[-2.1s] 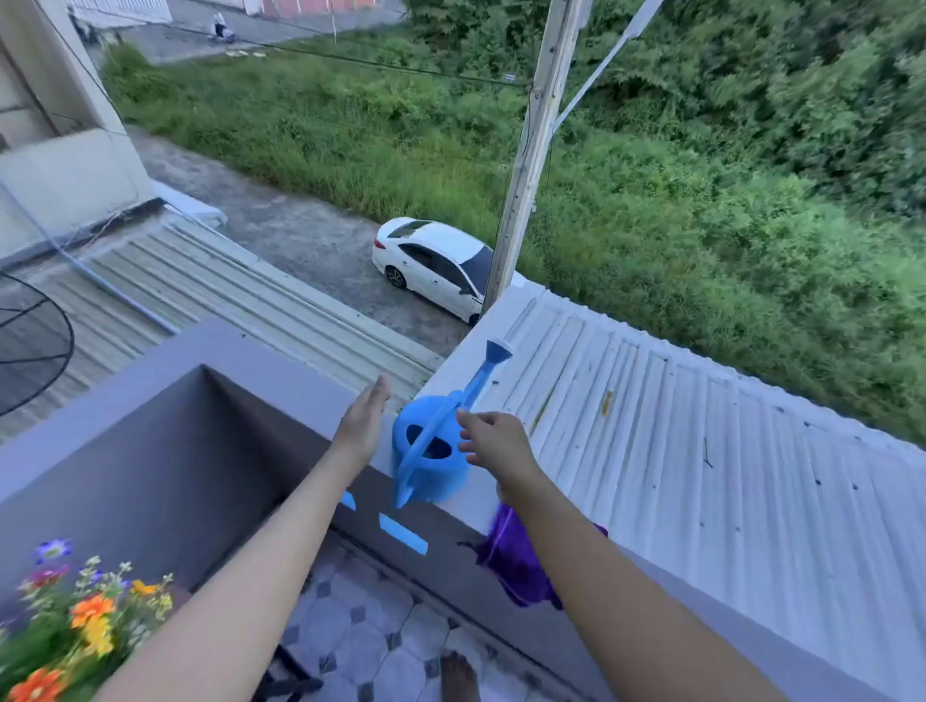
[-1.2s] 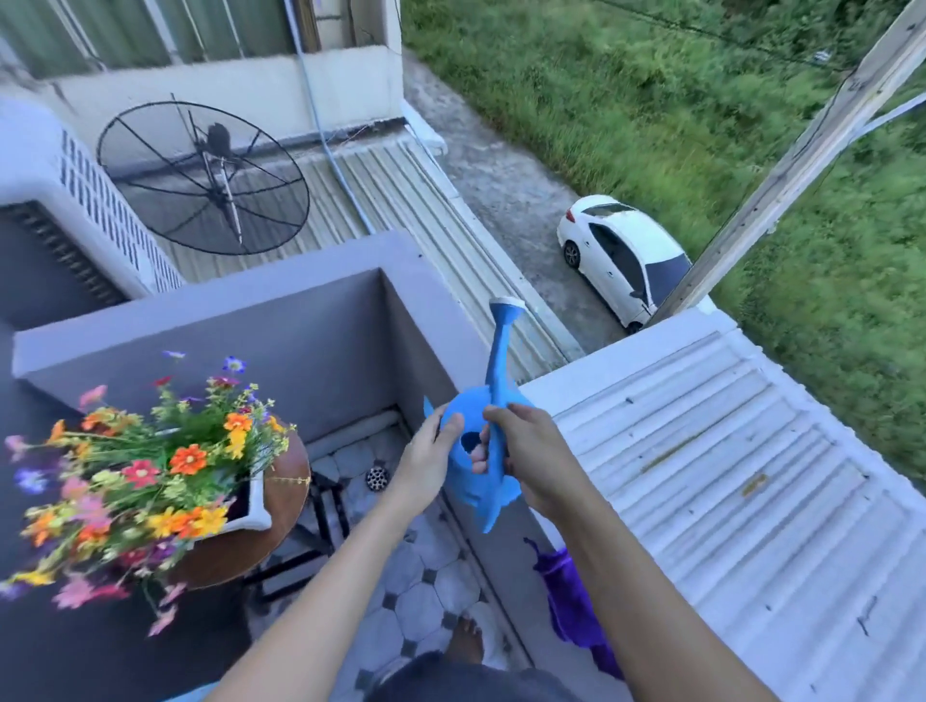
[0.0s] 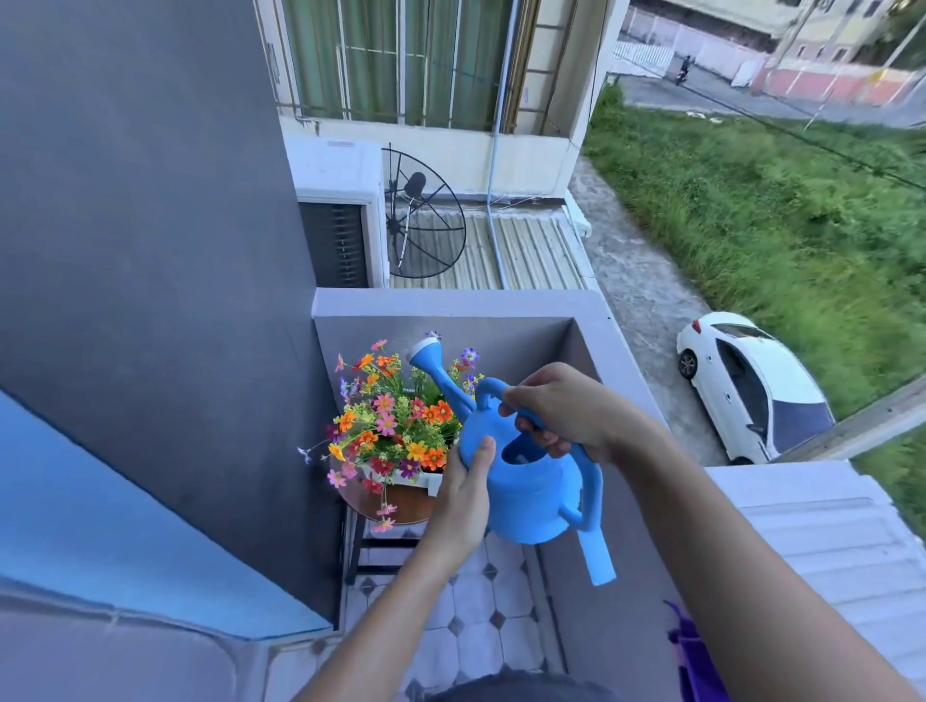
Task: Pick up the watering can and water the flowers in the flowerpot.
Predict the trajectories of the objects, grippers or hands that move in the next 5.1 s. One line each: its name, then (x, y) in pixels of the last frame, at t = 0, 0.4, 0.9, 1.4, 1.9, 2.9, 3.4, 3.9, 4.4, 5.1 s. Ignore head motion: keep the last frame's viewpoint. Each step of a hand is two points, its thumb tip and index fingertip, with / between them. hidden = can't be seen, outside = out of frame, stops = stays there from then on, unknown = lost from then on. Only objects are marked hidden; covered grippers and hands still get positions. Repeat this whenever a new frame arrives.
blue watering can: (518, 478) (514, 476) (538, 501) (576, 543) (606, 490) (515, 456) (554, 519) (583, 568) (601, 535) (591, 450)
left hand: (489, 437)/(490, 427) (481, 440)/(480, 433) (499, 462)/(496, 453) (529, 498)/(521, 481) (556, 450)/(555, 440) (474, 419)/(481, 420) (501, 477)/(495, 471) (520, 523)/(512, 518) (543, 484)/(535, 475) (547, 409)/(549, 411)
right hand: (508, 400)/(507, 423) (498, 400)/(501, 425) (512, 421)/(515, 445) (544, 458)/(547, 480) (577, 407)/(577, 428) (491, 381)/(496, 403) (514, 435)/(520, 452) (531, 478)/(540, 485) (563, 444)/(564, 462) (572, 376)/(572, 397)

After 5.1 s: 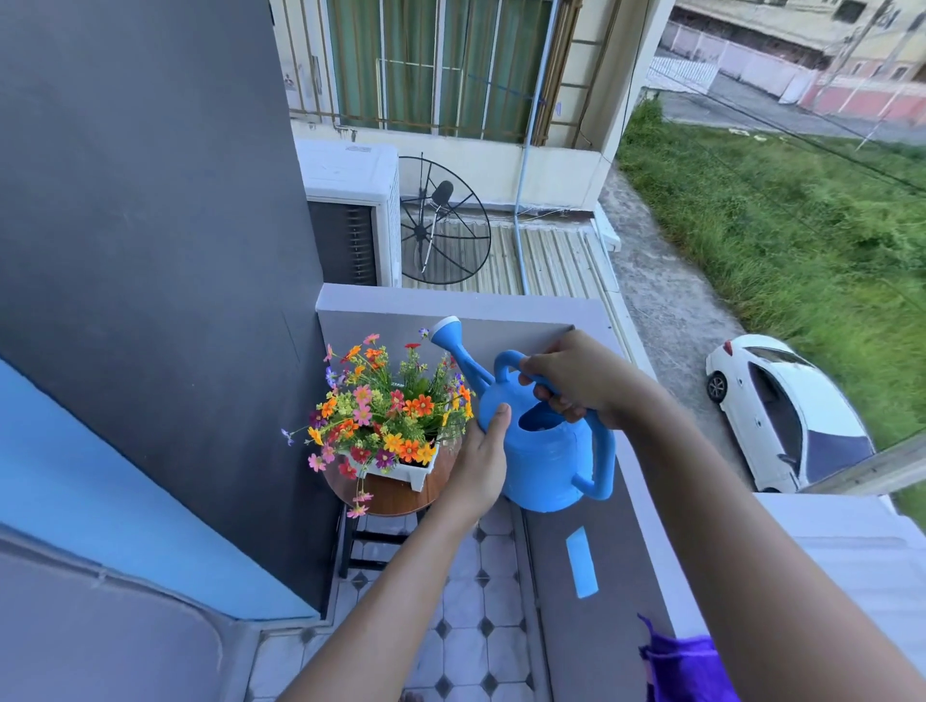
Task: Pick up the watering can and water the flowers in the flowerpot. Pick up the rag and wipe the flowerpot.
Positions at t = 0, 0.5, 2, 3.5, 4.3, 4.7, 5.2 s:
blue watering can: (538, 443) (508, 417) (712, 525) (710, 515) (710, 521) (701, 522) (701, 522)
purple rag: (684, 669) (684, 669) (684, 669) (684, 669) (684, 669) (684, 669) outside
left hand: (505, 402)/(510, 405) (478, 373)/(481, 381) (709, 493)/(695, 487) (714, 467)/(708, 469) (741, 485)/(721, 474) (816, 649)/(806, 629) (741, 701)/(723, 651)
right hand: (531, 372)/(531, 392) (501, 343)/(499, 365) (755, 506)/(741, 501) (738, 504)/(710, 502) (750, 551)/(729, 548) outside outside

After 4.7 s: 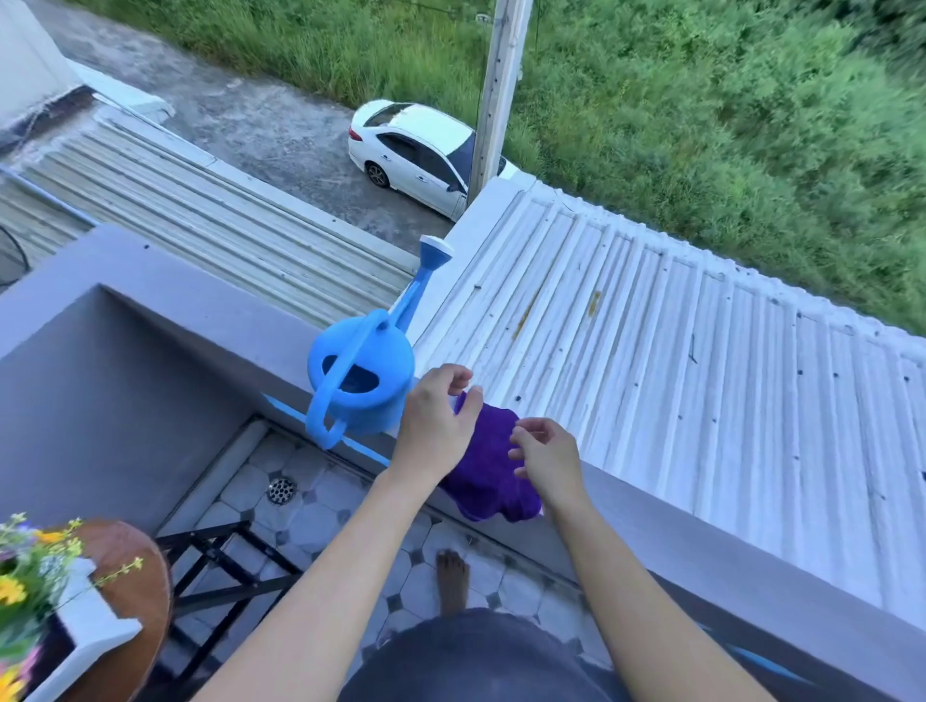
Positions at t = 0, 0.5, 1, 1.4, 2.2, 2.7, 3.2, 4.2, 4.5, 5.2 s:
white flowerpot with colorful flowers: (40, 622) (40, 622) (40, 622) (40, 622) (46, 655) (4, 667) outside outside outside outside
purple rag: (489, 463) (504, 457) (417, 486) (212, 588) (139, 567) (116, 555) outside outside outside outside
left hand: (476, 392)/(467, 380) (486, 452)/(458, 430) (407, 465)/(388, 433) (145, 599)/(161, 592) (66, 640)/(102, 615) (22, 700)/(56, 678) outside outside outside outside
right hand: (521, 435)/(516, 433) (532, 469)/(529, 455) (405, 495)/(406, 464) (249, 554)/(277, 571) (175, 563)/(203, 555) (132, 559)/(174, 559) outside outside outside outside

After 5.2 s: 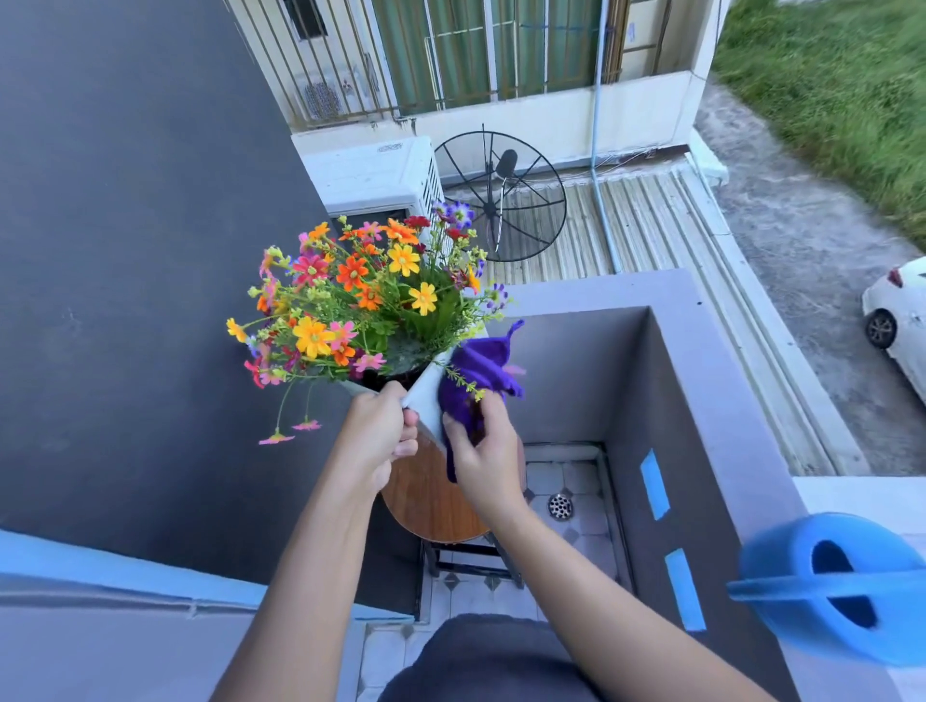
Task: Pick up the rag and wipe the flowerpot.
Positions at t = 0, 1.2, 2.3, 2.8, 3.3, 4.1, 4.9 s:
white flowerpot with colorful flowers: (383, 321) (407, 329) (406, 339) (445, 351) (448, 349) (445, 345) (430, 353)
purple rag: (475, 385) (529, 389) (528, 348) (534, 416) (541, 420) (514, 441) (487, 454)
left hand: (398, 401)/(396, 403) (404, 403)/(403, 410) (384, 414)/(374, 419) (377, 409)/(366, 425) (381, 408)/(377, 427) (369, 410)/(376, 428) (433, 429)/(446, 449)
right hand: (452, 422)/(458, 414) (518, 380)/(525, 373) (519, 356)/(524, 338) (516, 356)/(506, 350) (510, 355)/(505, 356) (514, 378)/(535, 385) (487, 389)/(516, 399)

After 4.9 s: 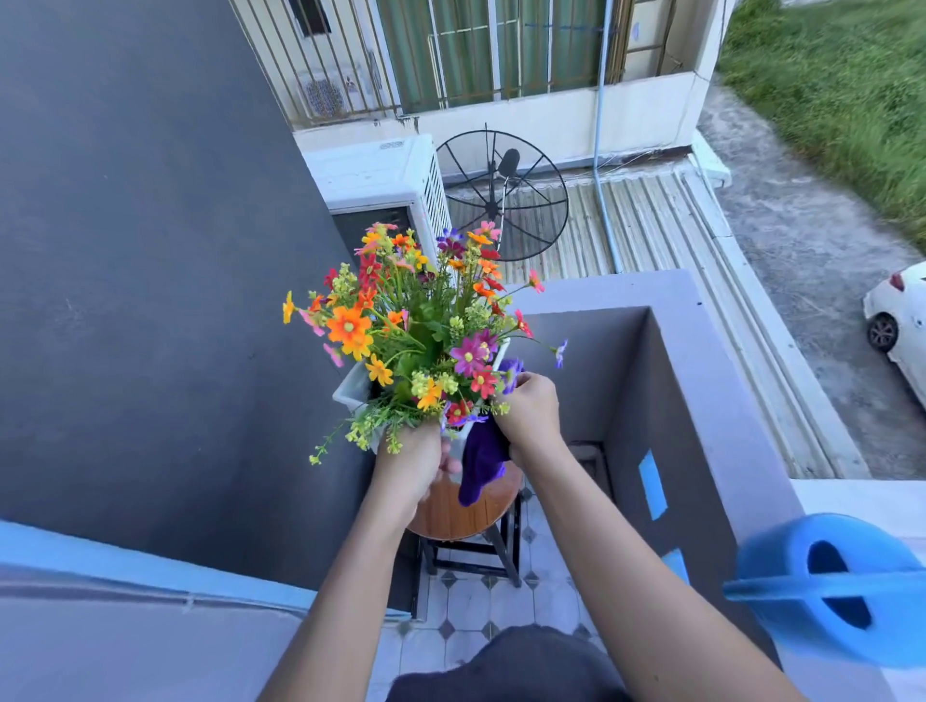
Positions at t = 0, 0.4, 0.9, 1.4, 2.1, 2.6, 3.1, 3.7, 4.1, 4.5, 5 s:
white flowerpot with colorful flowers: (427, 350) (404, 329) (396, 316) (394, 311) (386, 302) (428, 316) (437, 327) (452, 325) (442, 309) (414, 316) (393, 308)
purple rag: (483, 452) (480, 385) (464, 428) (507, 334) (478, 375) (530, 383) (560, 399) (524, 424) (499, 425) (476, 435) (460, 395)
left hand: (430, 427)/(442, 447) (399, 406)/(416, 412) (382, 402)/(395, 399) (382, 394)/(391, 401) (380, 381)/(388, 389) (396, 404)/(394, 408) (371, 390)/(370, 408) (394, 376)/(402, 392) (465, 381)/(482, 411) (439, 376)/(456, 415) (400, 375)/(422, 397)
right hand: (484, 387)/(513, 397) (455, 415)/(463, 393) (453, 453)/(447, 439) (495, 350)/(500, 331) (460, 396)/(454, 380) (524, 312)/(511, 303) (507, 333)/(503, 329) (521, 354)/(524, 362) (502, 350)/(511, 363) (468, 365)/(487, 375) (448, 423)/(449, 394)

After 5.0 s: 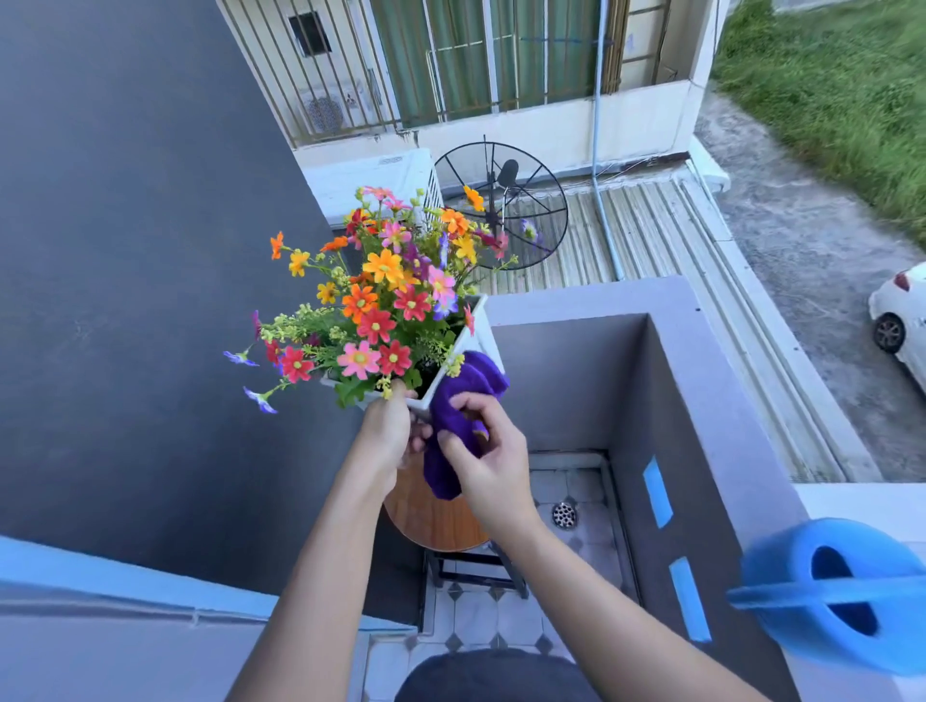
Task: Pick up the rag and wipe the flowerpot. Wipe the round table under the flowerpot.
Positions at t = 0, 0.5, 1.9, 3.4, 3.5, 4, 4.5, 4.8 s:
white flowerpot with colorful flowers: (394, 321) (395, 319) (407, 327) (383, 294) (384, 295) (387, 299) (391, 308) (389, 326)
purple rag: (460, 405) (505, 340) (515, 373) (415, 425) (416, 424) (489, 420) (452, 420) (410, 455)
left hand: (402, 387)/(423, 408) (417, 395)/(414, 416) (419, 404)/(426, 423) (382, 326)/(392, 334) (383, 327)/(393, 335) (387, 337)/(400, 345) (392, 343)/(404, 352) (390, 362)/(402, 373)
right hand: (449, 433)/(449, 404) (501, 337)/(504, 316) (517, 357)/(515, 339) (403, 457)/(399, 440) (408, 454)/(404, 437) (494, 445)/(493, 427) (420, 440)/(423, 420) (387, 477)/(386, 460)

